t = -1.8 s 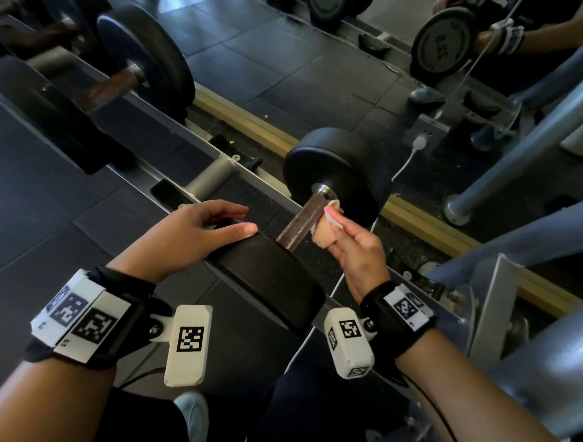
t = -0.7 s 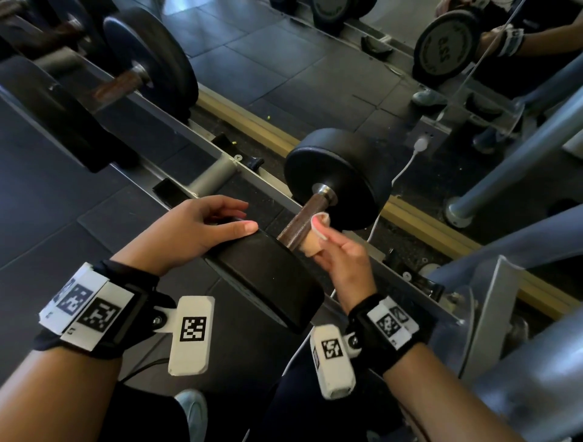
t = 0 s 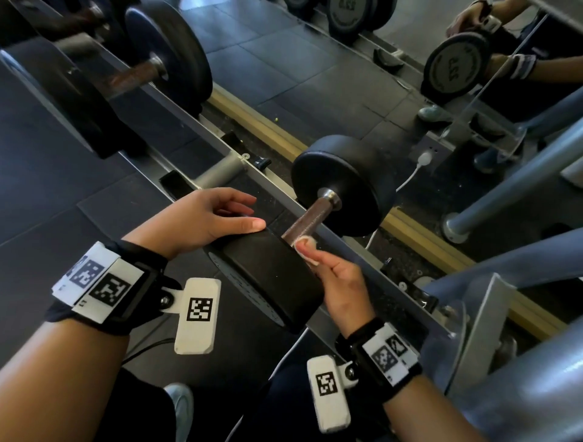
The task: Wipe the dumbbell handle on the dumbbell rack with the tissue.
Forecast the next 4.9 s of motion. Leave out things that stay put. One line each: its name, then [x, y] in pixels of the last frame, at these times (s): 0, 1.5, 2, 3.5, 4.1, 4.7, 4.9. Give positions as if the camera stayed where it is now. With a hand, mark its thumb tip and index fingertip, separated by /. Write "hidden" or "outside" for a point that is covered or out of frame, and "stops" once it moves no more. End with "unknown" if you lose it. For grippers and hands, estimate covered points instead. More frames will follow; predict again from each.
crumpled stained white tissue: [306, 250] [284, 211] [290, 224] [100, 40] [109, 92] [126, 73] [101, 46]
left hand: [262, 223]/[262, 202] [255, 225]/[249, 203] [257, 222]/[246, 201] [57, 58]/[36, 28] [54, 54]/[32, 22] stops
right hand: [309, 258]/[297, 245] [299, 209]/[290, 210] [297, 208]/[289, 216] [120, 42]/[102, 31] [121, 92]/[83, 67] [135, 77]/[118, 71] [110, 46]/[100, 47]

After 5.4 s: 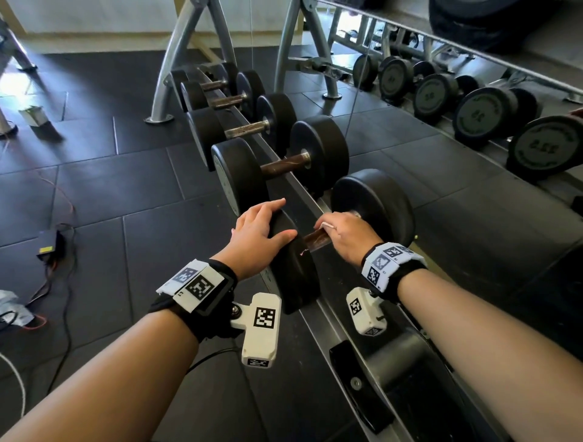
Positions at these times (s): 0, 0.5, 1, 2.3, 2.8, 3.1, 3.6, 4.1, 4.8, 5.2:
crumpled stained white tissue: [325, 227] [322, 231] [326, 214] [323, 238] [324, 237] [333, 234] [339, 228] [338, 228] [315, 239] [332, 237]
right hand: [325, 224]/[316, 230] [329, 222]/[317, 227] [342, 206]/[326, 206] [328, 226]/[327, 221] [320, 239]/[326, 226] [340, 225]/[336, 224] [341, 223]/[342, 220] [343, 220]/[340, 222] [310, 246]/[306, 249] [334, 235]/[329, 238]

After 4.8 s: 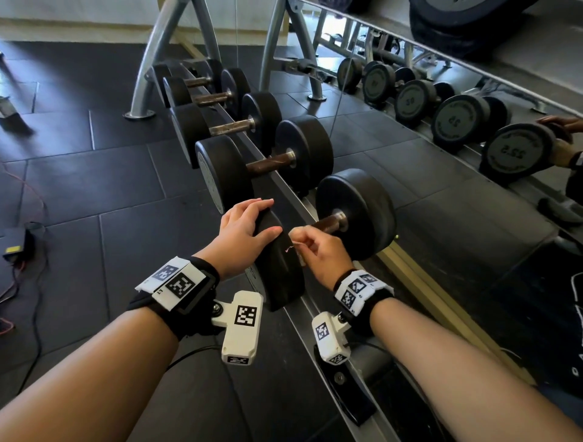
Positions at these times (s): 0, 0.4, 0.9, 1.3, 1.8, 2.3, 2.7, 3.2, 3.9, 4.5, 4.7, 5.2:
crumpled stained white tissue: [300, 237] [316, 234] [309, 238] [314, 233] [316, 232] [328, 232] [315, 239] [321, 237] [311, 218] [311, 215] [299, 228] [298, 228]
right hand: [296, 244]/[291, 246] [318, 233]/[314, 236] [315, 229]/[310, 227] [318, 227]/[313, 229] [320, 228]/[314, 226] [332, 232]/[333, 231] [318, 235]/[319, 241] [321, 236]/[323, 238] [321, 222]/[314, 224] [313, 204]/[308, 210] [302, 221]/[296, 225] [302, 225]/[296, 228]

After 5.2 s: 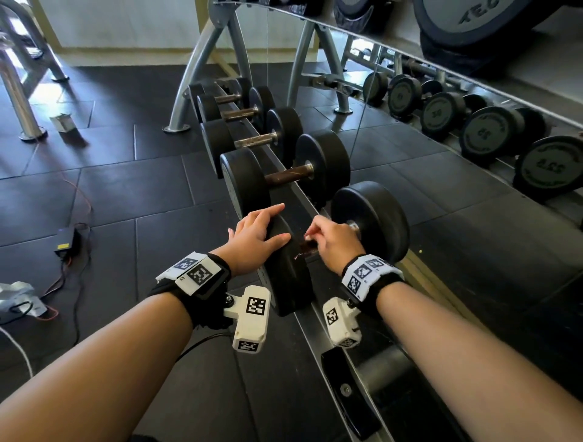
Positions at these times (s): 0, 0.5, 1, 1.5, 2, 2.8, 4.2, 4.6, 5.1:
crumpled stained white tissue: [310, 238] [307, 218] [298, 161] [283, 155] [272, 168] [285, 171] [275, 172] [300, 173] [299, 162]
left hand: [287, 235]/[282, 204] [283, 228]/[280, 198] [253, 159]/[246, 136] [253, 163]/[246, 146] stops
right hand: [314, 235]/[308, 237] [307, 205]/[303, 208] [301, 149]/[302, 148] [289, 155]/[280, 154] [278, 166]/[271, 169] [290, 171]/[282, 172] [284, 174]/[274, 177] [297, 163]/[297, 166] [298, 159]/[301, 162]

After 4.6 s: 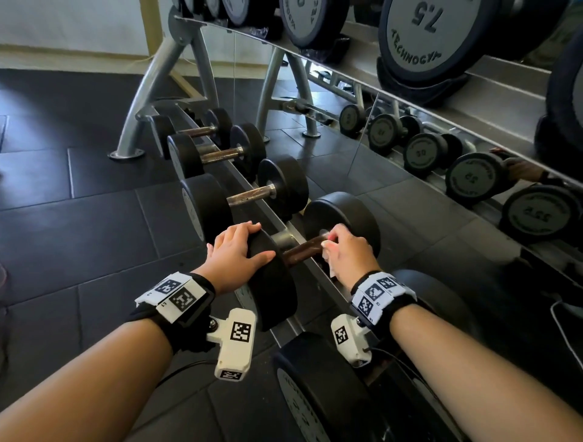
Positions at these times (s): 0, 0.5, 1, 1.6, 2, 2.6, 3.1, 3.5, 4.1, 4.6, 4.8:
crumpled stained white tissue: [329, 255] [322, 237] [321, 244] [319, 246] [315, 239] [314, 255] [300, 263] [294, 267] [298, 267] [305, 234] [300, 242]
right hand: [325, 243]/[324, 245] [322, 234]/[325, 236] [321, 246]/[323, 244] [316, 237]/[321, 244] [314, 236]/[317, 243] [315, 244]/[320, 249] [295, 252]/[304, 255] [288, 265]/[296, 265] [292, 266]/[301, 263] [312, 236]/[304, 232] [302, 240]/[297, 241]

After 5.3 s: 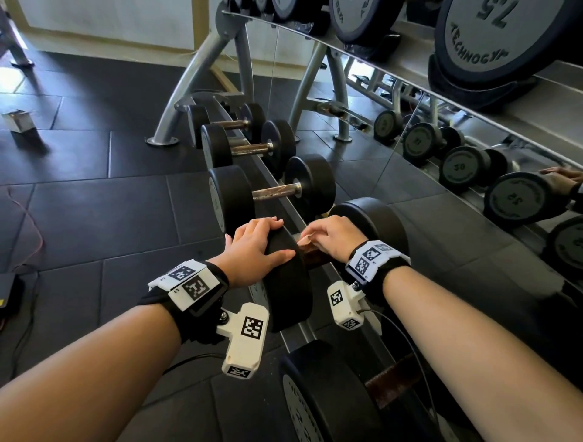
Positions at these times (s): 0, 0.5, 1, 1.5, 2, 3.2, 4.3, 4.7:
crumpled stained white tissue: [306, 243] [305, 246] [306, 254] [323, 239] [305, 245] [279, 183] [274, 185] [267, 191]
left hand: [291, 251]/[281, 219] [290, 250]/[281, 219] [290, 250]/[281, 220] [289, 249]/[281, 220] [291, 249]/[282, 220] [242, 187]/[241, 170] [242, 179]/[239, 171] [239, 178]/[238, 168]
right hand: [310, 238]/[301, 240] [308, 244]/[299, 246] [308, 252]/[298, 253] [322, 239]/[315, 241] [298, 245]/[295, 247] [278, 177]/[271, 175] [277, 185]/[268, 187] [273, 188]/[263, 192]

